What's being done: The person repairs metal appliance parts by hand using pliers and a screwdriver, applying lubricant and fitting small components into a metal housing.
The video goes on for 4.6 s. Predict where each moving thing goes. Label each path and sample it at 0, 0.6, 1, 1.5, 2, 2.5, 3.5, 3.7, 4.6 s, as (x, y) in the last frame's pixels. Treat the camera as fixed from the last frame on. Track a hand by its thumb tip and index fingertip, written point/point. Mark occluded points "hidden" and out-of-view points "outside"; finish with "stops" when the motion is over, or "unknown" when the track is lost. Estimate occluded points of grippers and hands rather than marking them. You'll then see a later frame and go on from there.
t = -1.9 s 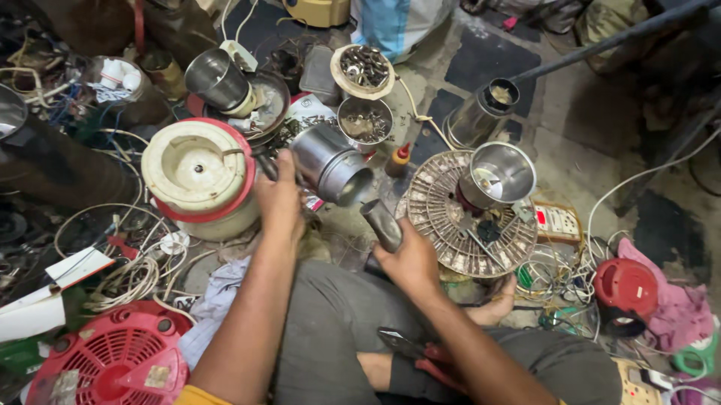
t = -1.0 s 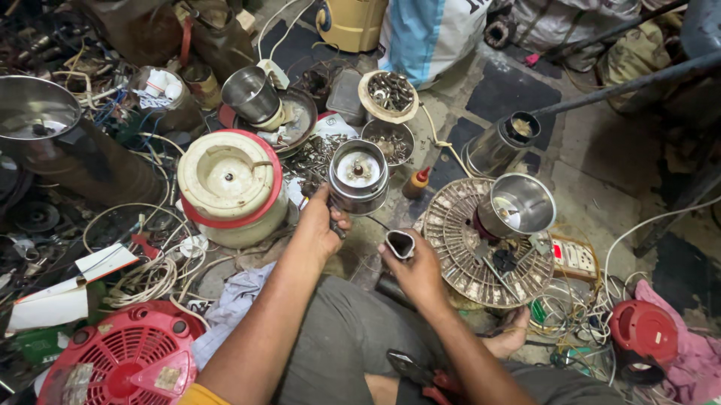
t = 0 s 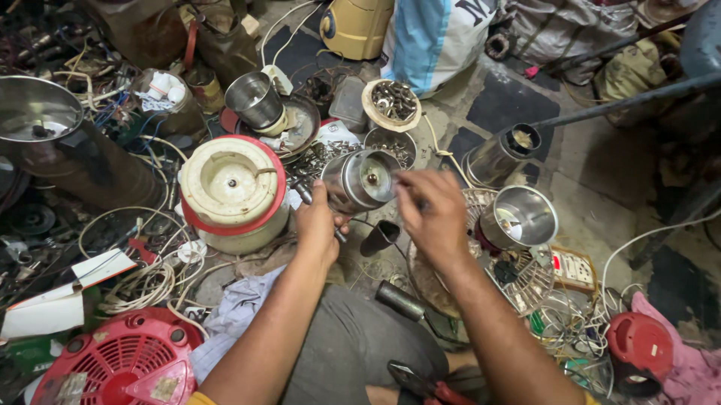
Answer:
small steel mixer jar: (360, 181) (361, 186) (364, 185) (365, 185) (365, 185) (425, 222) (482, 270) (477, 242) (441, 229)
steel punch rod: (320, 213) (319, 210) (320, 213) (320, 212) (320, 212) (354, 223) hidden hidden hidden
pale blue-white cloth rag: (234, 317) (234, 317) (234, 317) (234, 317) (234, 317) (234, 317) outside (311, 336) (208, 322)
left hand: (319, 184)/(329, 194) (321, 179)/(331, 192) (321, 182)/(334, 193) (320, 183)/(330, 195) (320, 183)/(331, 194) (371, 211)/(369, 219) outside outside (279, 389)/(286, 367)
right hand: (399, 192)/(401, 177) (387, 197)/(388, 187) (405, 176)/(404, 175) (407, 179)/(407, 176) (408, 181)/(408, 176) (427, 236)/(467, 190) (501, 284)/(520, 244) (496, 256)/(519, 222) (460, 238)/(474, 210)

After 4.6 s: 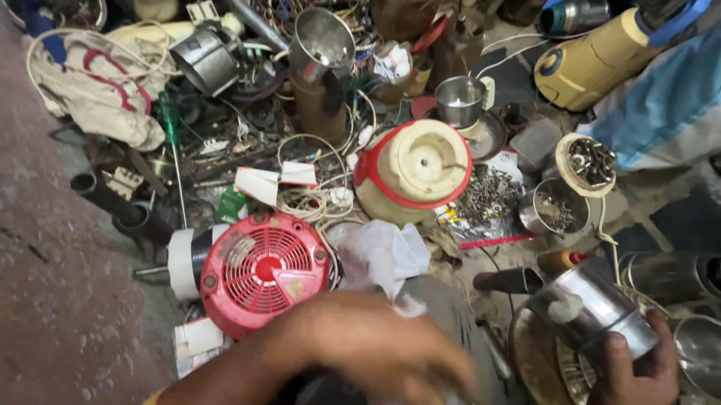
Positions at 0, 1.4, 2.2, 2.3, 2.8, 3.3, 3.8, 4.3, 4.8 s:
small steel mixer jar: (591, 315) hidden (433, 336) (425, 326) (466, 328) (476, 333) (485, 338) (483, 345) (476, 343)
steel punch rod: hidden (365, 150) (473, 280) (473, 280) (550, 329) (521, 331) (533, 336) (526, 331) (526, 321)
pale blue-white cloth rag: (383, 264) (354, 290) stops
left hand: (411, 355)/(416, 340) (376, 155)/(364, 143) (452, 307)/(442, 266) (447, 310)/(427, 262) (470, 367)/(456, 281) (473, 370)/(466, 285) (493, 364)/(493, 319) (500, 379)/(495, 326) (494, 378)/(487, 320)

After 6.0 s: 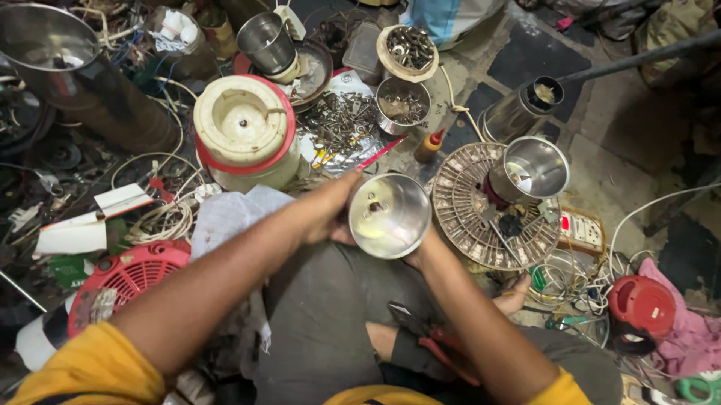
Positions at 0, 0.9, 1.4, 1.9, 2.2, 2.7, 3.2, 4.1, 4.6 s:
small steel mixer jar: (390, 215) (350, 188) (348, 178) (351, 171) (354, 171) (350, 174) (355, 175) (357, 171) (357, 168)
left hand: (360, 175)/(376, 204) (331, 148)/(344, 168) (329, 148)/(330, 152) (331, 146)/(328, 153) (333, 147)/(331, 151) (326, 155)/(326, 149) (353, 173)/(332, 135) (357, 203)/(341, 135) (356, 201)/(341, 132)
right hand: (395, 194)/(375, 202) (368, 189)/(357, 186) (377, 187)/(357, 191) (380, 185)/(363, 185) (372, 175)/(363, 169) (363, 181)/(366, 174) (375, 182)/(380, 156) (436, 263)/(435, 249) (436, 302)/(440, 287)

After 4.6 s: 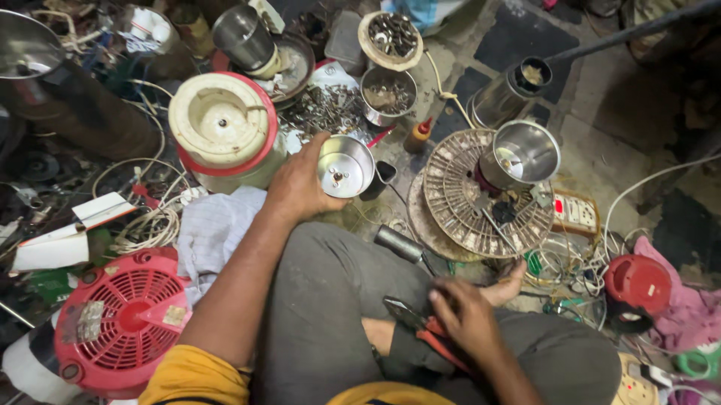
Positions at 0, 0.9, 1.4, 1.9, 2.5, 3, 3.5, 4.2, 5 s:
red-handled pliers: (430, 331) (502, 347) (479, 277) (335, 103) (296, 114) (324, 88) (304, 113) (308, 113) (298, 110)
right hand: (433, 298)/(436, 282) (493, 315)/(475, 288) (457, 275)/(438, 256) (356, 149)/(376, 121) (331, 161)/(344, 130) (345, 145)/(358, 115) (336, 150)/(349, 118) (341, 158)/(348, 129) (329, 153)/(340, 121)

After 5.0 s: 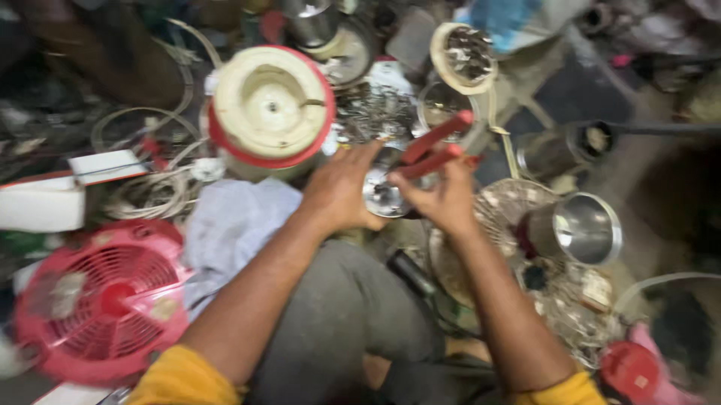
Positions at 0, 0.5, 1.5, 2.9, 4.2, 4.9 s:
red-handled pliers: (426, 153) (486, 131) (458, 130) (460, 143) (427, 152) (576, 196)
right hand: (396, 177)/(420, 145) (426, 160)/(452, 127) (404, 169)/(427, 138) (397, 172)/(416, 144) (392, 171)/(411, 148) (485, 201)/(502, 172)

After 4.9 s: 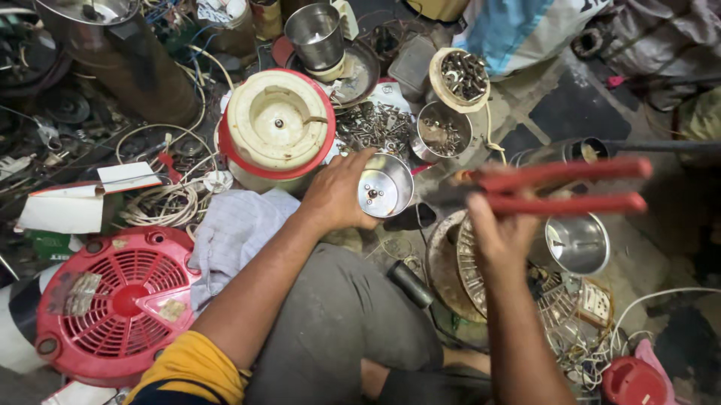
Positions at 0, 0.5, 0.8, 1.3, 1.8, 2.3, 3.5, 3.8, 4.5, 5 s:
small steel mixer jar: (383, 186) (422, 199) (450, 223) (460, 254) (444, 256) (471, 311) (453, 278) (452, 276) (474, 263) (532, 259)
steel punch rod: hidden hidden hidden hidden hidden (386, 232) (386, 232) (386, 232) (386, 232) (411, 189)
red-handled pliers: (535, 189) (430, 394) outside stops
left hand: (374, 222)/(372, 146) (371, 191)/(413, 176) (392, 210)/(465, 223) (406, 234)/(461, 248) (404, 247)/(450, 255) (470, 348)/(454, 264) (402, 258)/(454, 282) (402, 257)/(454, 286) (367, 213)/(354, 185) (399, 188)/(386, 184)
right hand: (471, 207)/(486, 180) (431, 402)/(441, 375) (448, 383)/(461, 363) (512, 281)/(518, 262) (479, 284)/(488, 270) (492, 328)/(484, 314) (447, 312)/(507, 258) (447, 299)/(495, 250) (474, 269)/(517, 234) (602, 274)/(545, 233)

